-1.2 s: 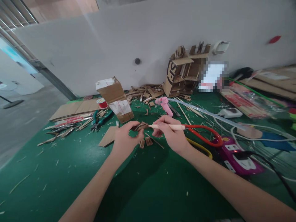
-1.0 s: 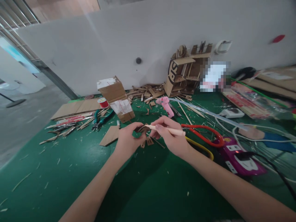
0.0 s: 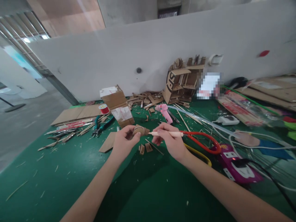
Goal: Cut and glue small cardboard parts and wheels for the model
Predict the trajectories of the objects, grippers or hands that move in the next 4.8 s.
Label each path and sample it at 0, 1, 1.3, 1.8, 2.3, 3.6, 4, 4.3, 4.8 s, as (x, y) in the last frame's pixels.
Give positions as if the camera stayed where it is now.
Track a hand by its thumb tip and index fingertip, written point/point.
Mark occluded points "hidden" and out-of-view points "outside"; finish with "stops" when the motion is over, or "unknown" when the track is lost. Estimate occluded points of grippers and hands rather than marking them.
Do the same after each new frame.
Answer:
pale pink pen: (166, 134) (155, 130) stops
scissors with red and yellow handles: (189, 139) (189, 139) (189, 139) (182, 141) (176, 146) (168, 138) (167, 140) stops
cardboard piece with circle outline: (142, 131) (133, 129) (132, 128) (128, 127) (123, 124) (142, 113) stops
small cardboard disc: (138, 131) (141, 142) stops
left hand: (141, 133)/(141, 131) (136, 127)/(132, 124) (134, 126)/(131, 126) (132, 125)/(129, 122) (127, 123)/(121, 125) (147, 111)/(140, 115) (146, 112)/(140, 117) (147, 112)/(141, 116) (148, 111)/(148, 117)
right hand: (156, 128)/(154, 134) (154, 137)/(153, 130) (181, 135)/(176, 131) (195, 148)/(189, 141) (167, 144)/(178, 143) (158, 136)/(162, 139) (159, 139)/(161, 138) stops

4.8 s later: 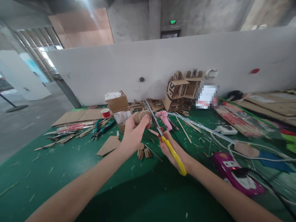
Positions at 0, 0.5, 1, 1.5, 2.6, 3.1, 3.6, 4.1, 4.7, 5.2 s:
left hand: (150, 114)/(149, 120) (151, 114)/(149, 123) (149, 115)/(148, 121) (150, 114)/(145, 124) (150, 116)/(148, 124) (149, 116)/(144, 127) (147, 117)/(142, 125) (147, 118)/(142, 127) (148, 115)/(147, 122) (149, 114)/(144, 121)

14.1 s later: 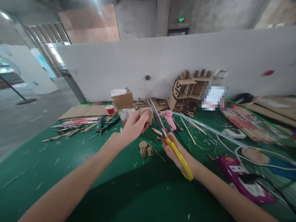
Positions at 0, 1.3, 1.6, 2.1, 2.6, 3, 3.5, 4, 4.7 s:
left hand: (150, 111)/(147, 124) (151, 112)/(147, 124) (151, 112)/(147, 123) (148, 113)/(146, 120) (149, 114)/(147, 121) (149, 114)/(147, 121) (152, 114)/(147, 121) (151, 113)/(146, 115) (151, 111)/(145, 116)

